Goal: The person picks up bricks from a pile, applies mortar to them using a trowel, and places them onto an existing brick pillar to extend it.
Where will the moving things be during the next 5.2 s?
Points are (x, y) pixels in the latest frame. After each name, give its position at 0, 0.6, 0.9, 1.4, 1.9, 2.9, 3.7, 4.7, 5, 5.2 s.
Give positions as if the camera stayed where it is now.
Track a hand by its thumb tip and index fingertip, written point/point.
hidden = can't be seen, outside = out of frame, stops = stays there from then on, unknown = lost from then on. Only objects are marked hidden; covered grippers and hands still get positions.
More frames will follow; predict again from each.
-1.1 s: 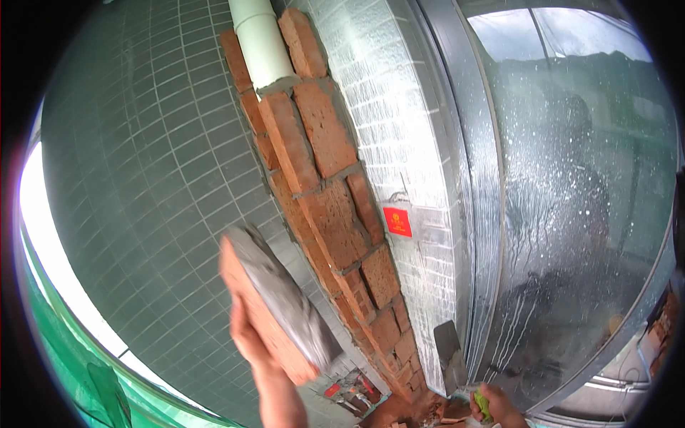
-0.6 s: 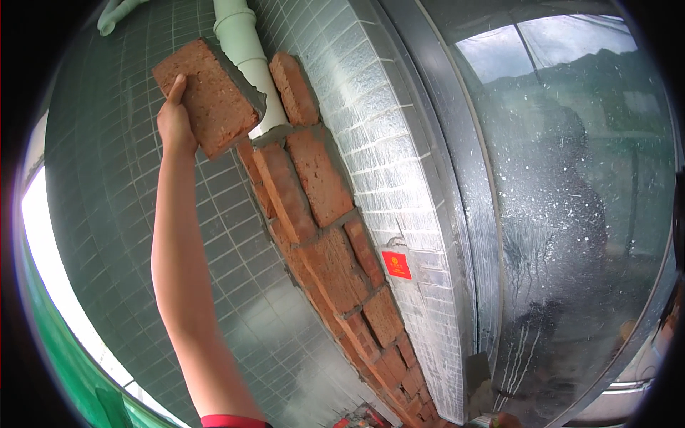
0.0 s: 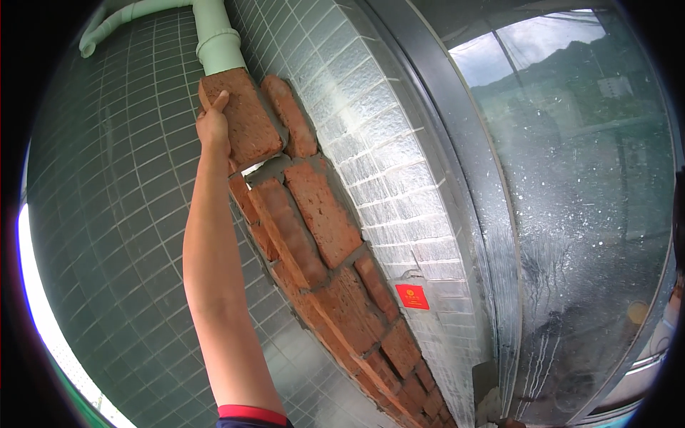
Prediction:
red brick with mortar: (246, 118) (251, 126) (252, 125) (251, 125) (252, 126) (257, 123) stops
trowel with yellow-green handle: (488, 398) (471, 397) (465, 395) (454, 395) (445, 391) (445, 372) (275, 51) (311, 82) (339, 129) (351, 164)
left hand: (226, 91)/(222, 101) (232, 99)/(227, 108) (235, 99)/(231, 107) (236, 100)/(230, 108) (239, 102)/(232, 110) (246, 98)/(246, 105) (247, 102)/(240, 112) stops
right hand: (513, 417)/outside (498, 417)/outside (491, 414)/(481, 426) (481, 416)/(472, 425) (476, 414)/(470, 424) (479, 389)/(468, 394) (315, 75)/(302, 55) (350, 121)/(340, 112) (377, 188)/(367, 161) (388, 234)/(376, 200)

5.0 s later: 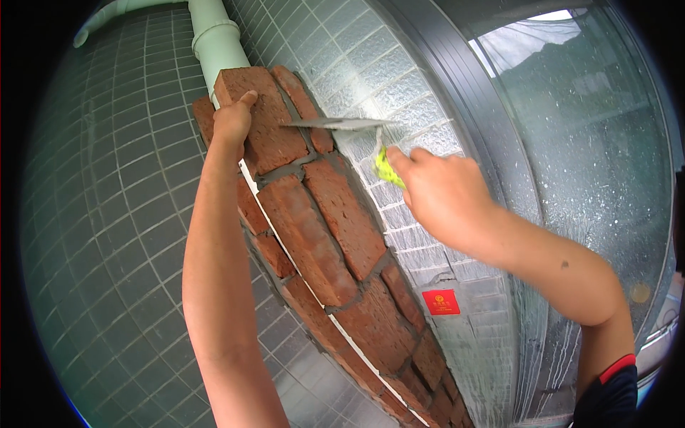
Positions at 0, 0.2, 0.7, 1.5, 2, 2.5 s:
trowel with yellow-green handle: (353, 127) (368, 164) (397, 164) (536, 404) hidden outside
left hand: (254, 93)/(239, 111) (252, 94)/(237, 113) (246, 83)/(245, 102) outside outside outside
right hand: (418, 182)/(402, 153) (433, 232)/(417, 195) (451, 253)/(443, 210) outside unknown

